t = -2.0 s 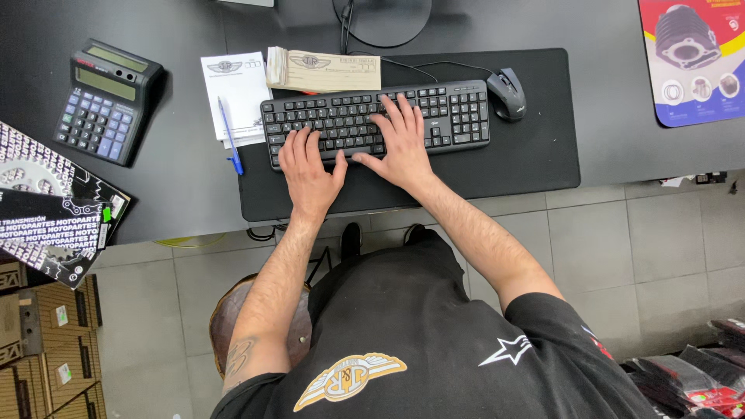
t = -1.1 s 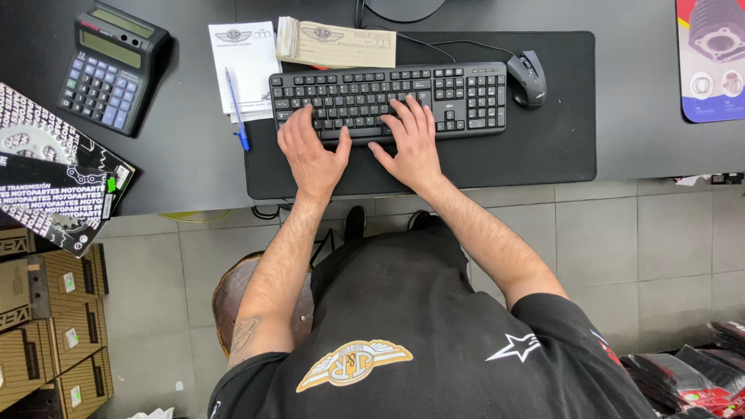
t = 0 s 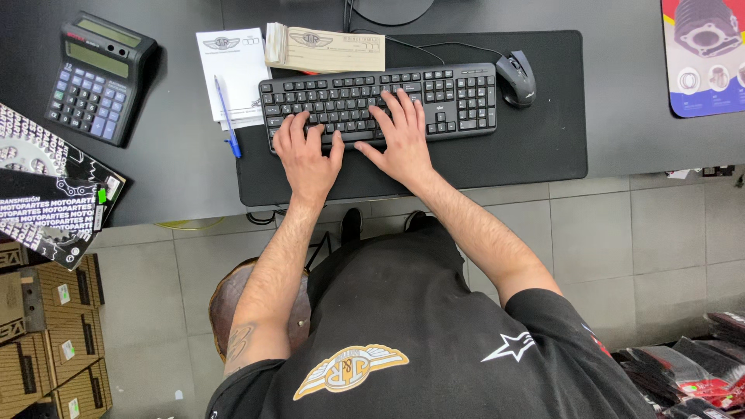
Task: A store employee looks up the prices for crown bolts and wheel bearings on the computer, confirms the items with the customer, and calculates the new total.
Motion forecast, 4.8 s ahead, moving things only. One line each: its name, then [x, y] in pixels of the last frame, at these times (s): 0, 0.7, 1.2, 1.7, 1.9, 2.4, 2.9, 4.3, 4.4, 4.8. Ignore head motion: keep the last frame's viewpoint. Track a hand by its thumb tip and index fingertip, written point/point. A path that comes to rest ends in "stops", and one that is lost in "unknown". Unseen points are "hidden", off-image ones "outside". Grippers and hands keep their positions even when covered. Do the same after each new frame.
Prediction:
left hand: [336, 134]/[322, 128] [337, 135]/[314, 111] [336, 136]/[312, 115] [333, 132]/[311, 111] [333, 134]/[311, 111] [346, 139]/[303, 110] [330, 137]/[323, 128] [334, 138]/[329, 132] stops
right hand: [357, 143]/[372, 109] [354, 144]/[353, 125] [377, 147]/[385, 123] [356, 146]/[362, 126] [345, 153]/[349, 117] [364, 153]/[385, 97] [507, 86]/[527, 63] [509, 88]/[514, 68] stops

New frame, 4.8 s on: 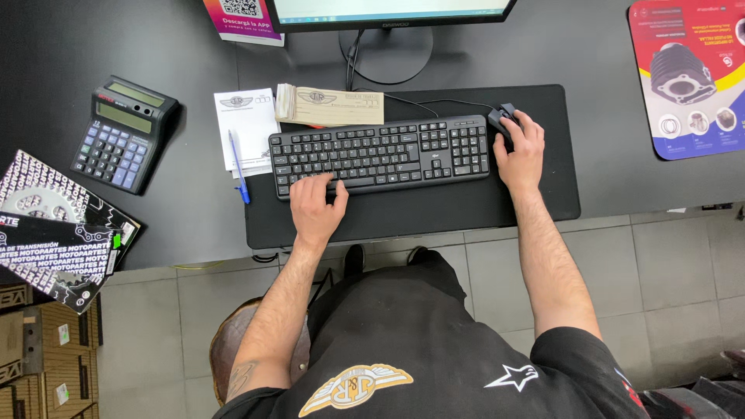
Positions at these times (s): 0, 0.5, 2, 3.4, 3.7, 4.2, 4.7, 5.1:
right hand: [499, 135]/[502, 119] [444, 156]/[447, 142] [387, 175]/[408, 144] [386, 182]/[407, 148] [387, 180]/[406, 148] [441, 145]/[445, 136] [503, 130]/[505, 113] [503, 129]/[505, 113]

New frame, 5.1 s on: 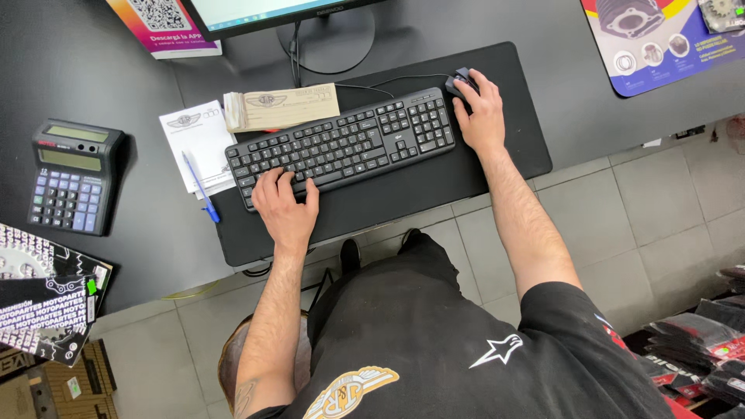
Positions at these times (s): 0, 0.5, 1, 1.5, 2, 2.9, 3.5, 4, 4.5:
left hand: [307, 179]/[292, 175] [307, 179]/[292, 175] [307, 179]/[292, 175] [307, 180]/[292, 175] [302, 181]/[289, 181] [307, 181]/[292, 178] [316, 176]/[292, 163] [325, 175]/[295, 157] [321, 177]/[288, 162]
right hand: [458, 98]/[456, 81] [460, 99]/[458, 82] [458, 100]/[458, 81] [456, 100]/[456, 84] [391, 149]/[392, 135] [334, 187]/[333, 167] stops

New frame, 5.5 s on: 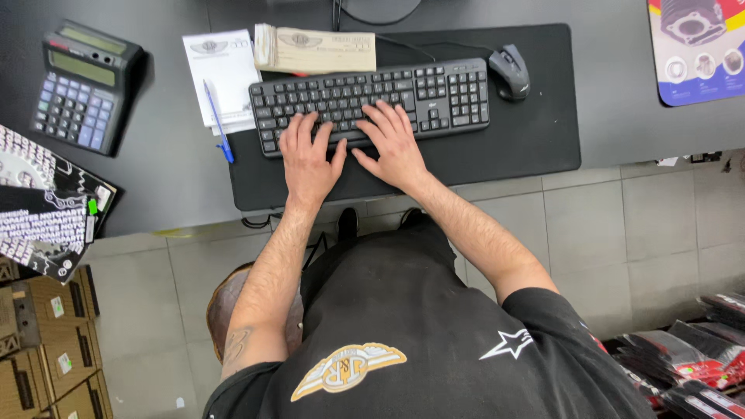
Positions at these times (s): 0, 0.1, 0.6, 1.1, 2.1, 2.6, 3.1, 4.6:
left hand: [342, 140]/[330, 127] [340, 140]/[327, 128] [338, 139]/[325, 128] [337, 138]/[323, 127] [328, 136]/[312, 131] [329, 135]/[312, 129] [329, 135]/[312, 130] [340, 128]/[311, 108]
right hand: [354, 150]/[357, 123] [353, 151]/[358, 122] [348, 156]/[349, 115] [347, 145]/[365, 108] [350, 147]/[364, 108] [353, 143]/[368, 101] [356, 144]/[368, 96] [351, 142]/[366, 106]

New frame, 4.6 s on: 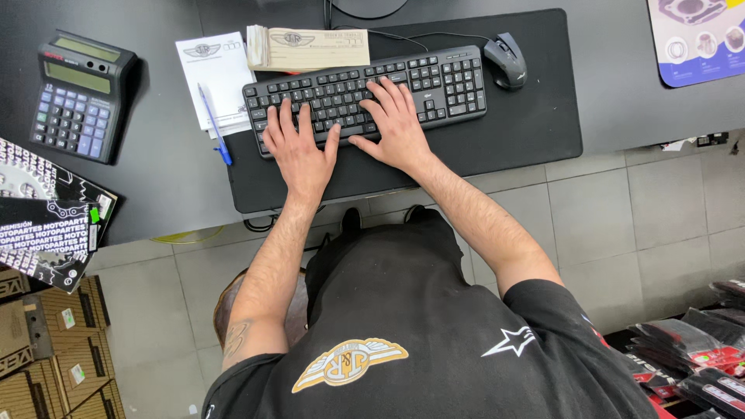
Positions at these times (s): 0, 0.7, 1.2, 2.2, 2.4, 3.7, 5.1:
left hand: [336, 125]/[306, 106] [337, 127]/[305, 107] [335, 125]/[308, 107] [333, 125]/[302, 105] [333, 126]/[302, 107] [326, 134]/[297, 115] [364, 137]/[339, 113]
right hand: [348, 138]/[361, 102] [350, 138]/[370, 95] [350, 138]/[365, 101] [343, 140]/[354, 102] [344, 141]/[351, 107] [489, 62]/[505, 45] [492, 73]/[499, 48]

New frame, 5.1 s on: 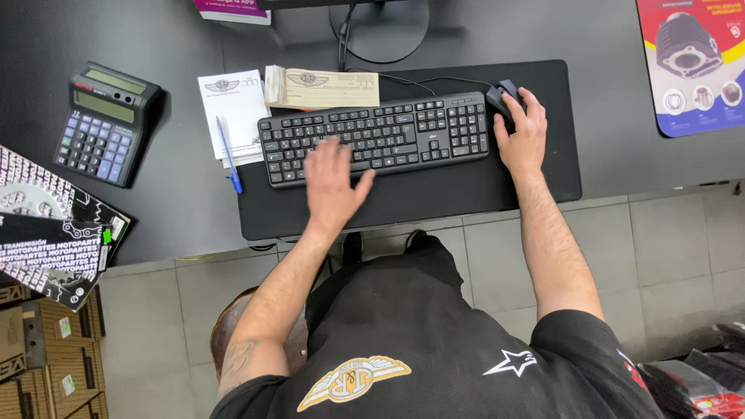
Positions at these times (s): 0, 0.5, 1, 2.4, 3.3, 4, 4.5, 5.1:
left hand: [373, 171]/[350, 148] [425, 172]/[408, 128] [431, 170]/[410, 126] [435, 170]/[416, 124] [435, 170]/[416, 124] [433, 168]/[414, 129] [393, 179]/[375, 157] [356, 171]/[344, 155]
right hand: [498, 115]/[504, 93] [495, 114]/[501, 94] [495, 114]/[500, 94] [495, 115]/[502, 93] [495, 115]/[501, 93] [496, 115]/[503, 94] [494, 119]/[514, 96] [363, 162]/[361, 139]

